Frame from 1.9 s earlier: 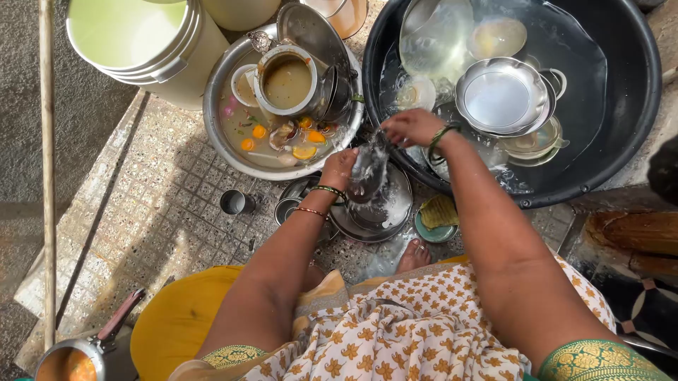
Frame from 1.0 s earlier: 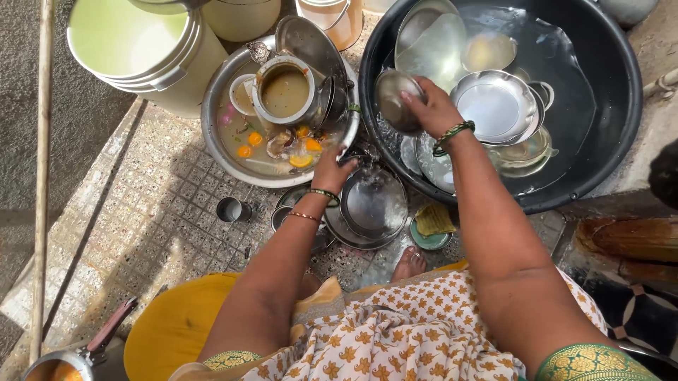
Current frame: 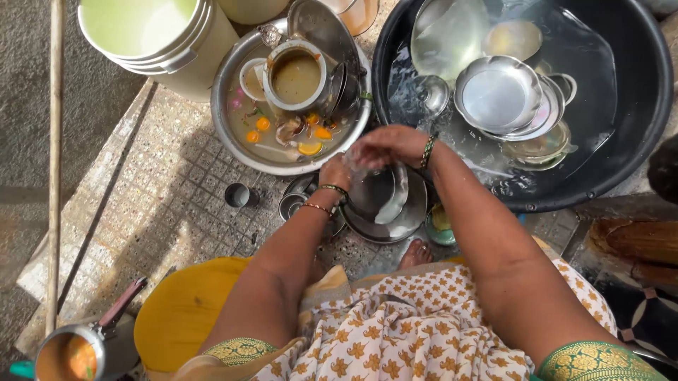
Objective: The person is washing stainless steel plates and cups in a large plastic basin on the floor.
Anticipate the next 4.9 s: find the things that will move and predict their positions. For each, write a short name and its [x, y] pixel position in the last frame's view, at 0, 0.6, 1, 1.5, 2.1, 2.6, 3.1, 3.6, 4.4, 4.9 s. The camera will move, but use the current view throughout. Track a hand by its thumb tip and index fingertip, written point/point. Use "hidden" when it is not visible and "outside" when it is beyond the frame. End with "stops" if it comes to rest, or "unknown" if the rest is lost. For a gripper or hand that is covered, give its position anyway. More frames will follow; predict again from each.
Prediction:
medium steel dish: [376, 193] [371, 175] [374, 148] [535, 68] [591, 63] stops
large rimmed steel plate: [394, 214] [394, 214] [394, 214] [391, 186] [397, 183] [344, 193] [358, 177] [349, 184] [511, 87] [516, 91]
left hand: [349, 164]/[344, 156] [360, 190]/[382, 181] [345, 154]/[363, 133] [359, 209]/[364, 202] [370, 227]/[378, 224] [337, 165]/[332, 166] [359, 188]/[356, 177] [339, 211]/[344, 204] [294, 200]/[278, 189] [363, 199]/[364, 195]
right hand: [369, 137]/[356, 148] [408, 131]/[401, 146] [400, 164]/[378, 130] [545, 99]/[539, 99] [474, 127]/[469, 129] [386, 114]/[370, 129] [493, 127]/[487, 131] [380, 188]/[388, 178] [489, 106]/[502, 94] [476, 157]/[488, 124]

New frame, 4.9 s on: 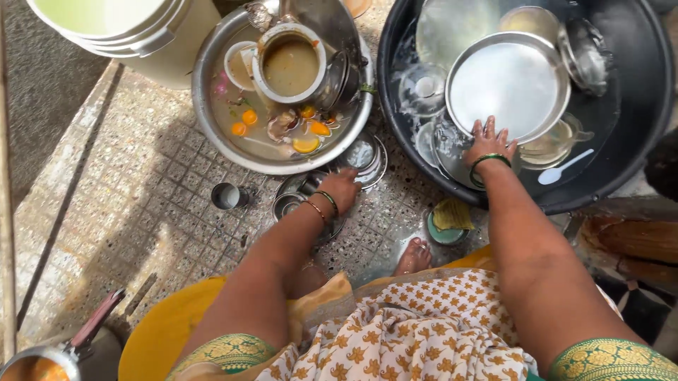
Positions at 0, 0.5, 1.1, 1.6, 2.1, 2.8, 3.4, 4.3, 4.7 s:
large rimmed steel plate: [507, 88] [507, 105] [509, 68] [493, 56] stops
deep steel bowl: [359, 155] [359, 155] [398, 182] [404, 181] [405, 179] [392, 164] outside stops
round plastic lid: hidden hidden hidden hidden [389, 202] [389, 202] [389, 195] [394, 178] [469, 129]
small patterned steel plate: [367, 171] [380, 181] [392, 197] stops
left hand: [352, 195]/[353, 191] [373, 229]/[382, 223] [374, 218]/[380, 213] [375, 211]/[371, 211] [374, 196]/[374, 195] [369, 143]/[370, 148] [375, 231]/[383, 215] [381, 154]/[378, 163] [387, 142]/[384, 138]
right hand: [466, 154]/[478, 120] [463, 143]/[470, 140] [479, 120]/[469, 107] [485, 139]/[478, 145] [442, 124]/[437, 137] [390, 162]/[398, 164] [486, 119]/[475, 126] [393, 161]/[389, 153] [449, 136]/[449, 121]

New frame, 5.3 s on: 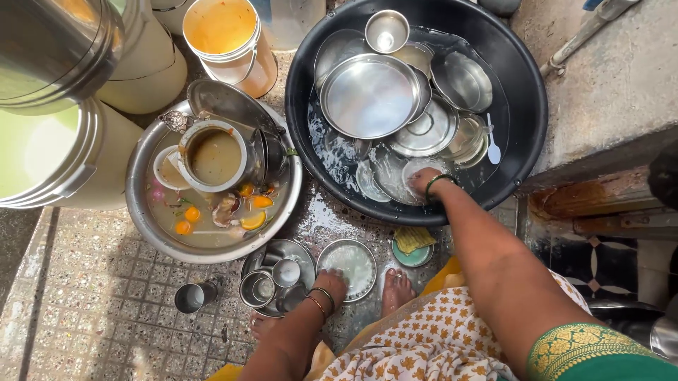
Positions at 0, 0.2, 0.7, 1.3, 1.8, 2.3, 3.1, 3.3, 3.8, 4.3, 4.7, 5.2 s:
round plastic lid: [422, 177] [420, 172] [405, 171] [405, 171] [405, 171] [405, 171] hidden hidden hidden hidden hidden hidden
small patterned steel plate: [346, 270] [344, 260] [316, 218] [287, 230] [282, 244] [288, 232] [401, 174] [386, 160] stops
round steel tin: [278, 276] [278, 276] [278, 276] [278, 276] [278, 276] [278, 276] [281, 268] [290, 266] [312, 239] [319, 236] stops
left hand: [336, 293]/[338, 286] [337, 284]/[343, 273] [306, 188]/[307, 194] [296, 245]/[299, 246] [287, 253]/[293, 251] [265, 229]/[266, 227] [265, 258]/[241, 266] [278, 262]/[252, 256] [312, 263]/[308, 240] [328, 263]/[312, 256] [332, 270]/[312, 251] [329, 272]/[311, 264]
right hand: [405, 188]/[416, 187] [408, 171]/[407, 175] [324, 168]/[318, 180] [418, 144]/[413, 150] [384, 148]/[375, 155] [307, 207]/[303, 198] [385, 177]/[386, 170] [403, 163]/[403, 165] [307, 211]/[312, 223] [398, 152]/[392, 155] [404, 154]/[400, 156] [395, 157]/[390, 159]

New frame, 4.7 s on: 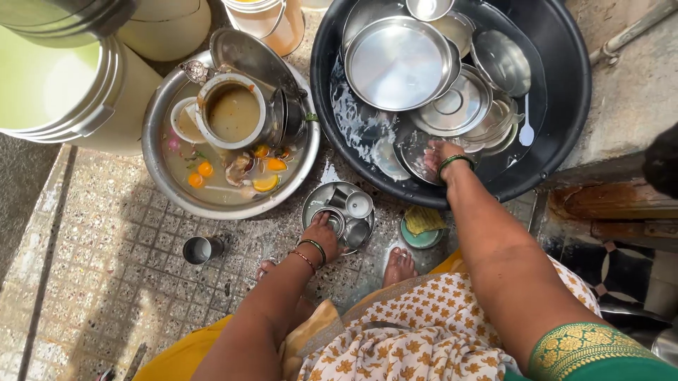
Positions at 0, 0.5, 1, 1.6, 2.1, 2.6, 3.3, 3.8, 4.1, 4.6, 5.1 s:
tiny steel cup: hidden hidden hidden [331, 219] [333, 201] [335, 181] [423, 92] [524, 50] stops
small rounded steel pot: [328, 221] [328, 221] [328, 221] [328, 221] [328, 221] [328, 221] [329, 221] [326, 215] [339, 211] [336, 190] [333, 198]
left hand: [348, 250]/[330, 229] [345, 251]/[327, 241] [343, 237]/[328, 234] [316, 226]/[317, 227] [341, 204]/[343, 195] [326, 164]/[332, 174] [332, 217]/[326, 207] [329, 233]/[316, 231] [339, 231]/[327, 224] [334, 201]/[327, 195] [315, 175]/[327, 187]
right hand: [436, 141]/[431, 142] [426, 143]/[420, 145] [421, 141]/[416, 143] [421, 137]/[417, 141] [336, 172]/[336, 187] [425, 129]/[414, 131] [408, 99]/[419, 85] [409, 130]/[408, 138] [421, 132]/[409, 135] [369, 120]/[363, 127] [386, 129]/[373, 142]

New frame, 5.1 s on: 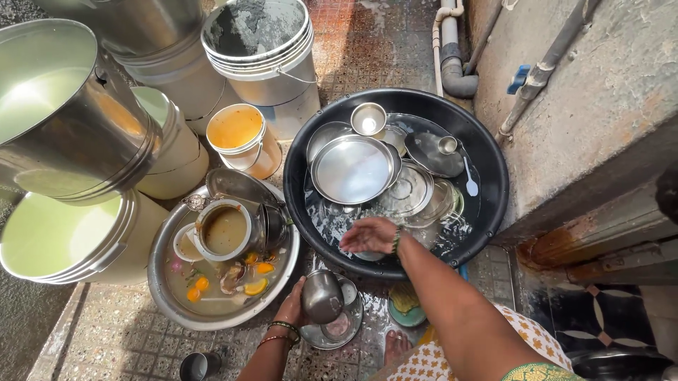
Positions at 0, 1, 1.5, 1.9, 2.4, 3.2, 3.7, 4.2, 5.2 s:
small rounded steel pot: [322, 296] [439, 161] [473, 177] stops
steel tumbler: [327, 289] [327, 289] [327, 289] [320, 291] [334, 308] [337, 266] [446, 152] hidden hidden
steel tumbler: [347, 291] [347, 291] [347, 291] [347, 291] [347, 291] [347, 291] [358, 297] [341, 304] [447, 159]
left hand: [302, 277]/[315, 286] [314, 313]/[308, 313] [314, 329]/[312, 325] [332, 324]/[324, 303] [336, 304]/[320, 300] [320, 261]/[331, 260] [359, 316]/[358, 297] [331, 287]/[338, 293] [344, 342]/[341, 324]
right hand: [356, 223]/[347, 237] [405, 172]/[423, 163] [396, 208]/[394, 214] [349, 238]/[345, 254] [384, 206]/[379, 210] [336, 249]/[348, 258] [439, 169]/[434, 173] [405, 215]/[399, 220] [448, 167]/[460, 157]

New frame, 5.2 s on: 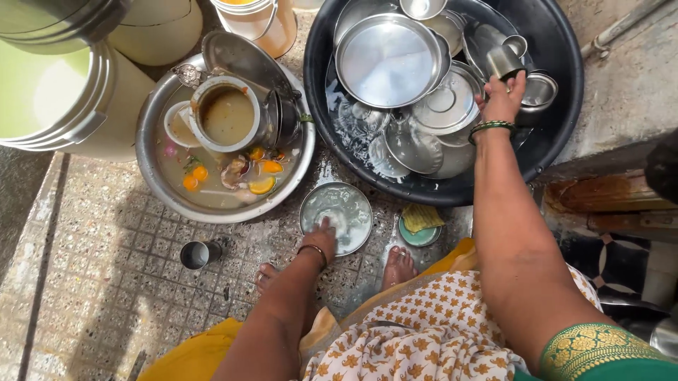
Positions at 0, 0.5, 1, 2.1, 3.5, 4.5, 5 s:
round steel tin: [336, 218] [336, 218] [336, 218] [329, 184] [308, 211] [341, 188] [479, 33]
small steel lid: [331, 221] [323, 218] [339, 188] [512, 57] [512, 57] [512, 57] hidden
left hand: [333, 246]/[332, 229] [329, 231]/[328, 228] [329, 170]/[333, 174] [324, 205]/[330, 200] [290, 243]/[295, 242] [289, 195]/[285, 182] [288, 222]/[283, 202]
right hand: [495, 77]/[512, 66] [439, 123]/[434, 124] [343, 164]/[342, 164] [426, 127]/[419, 135] [350, 142]/[349, 155] [339, 159]/[340, 148] [469, 73]/[481, 57]

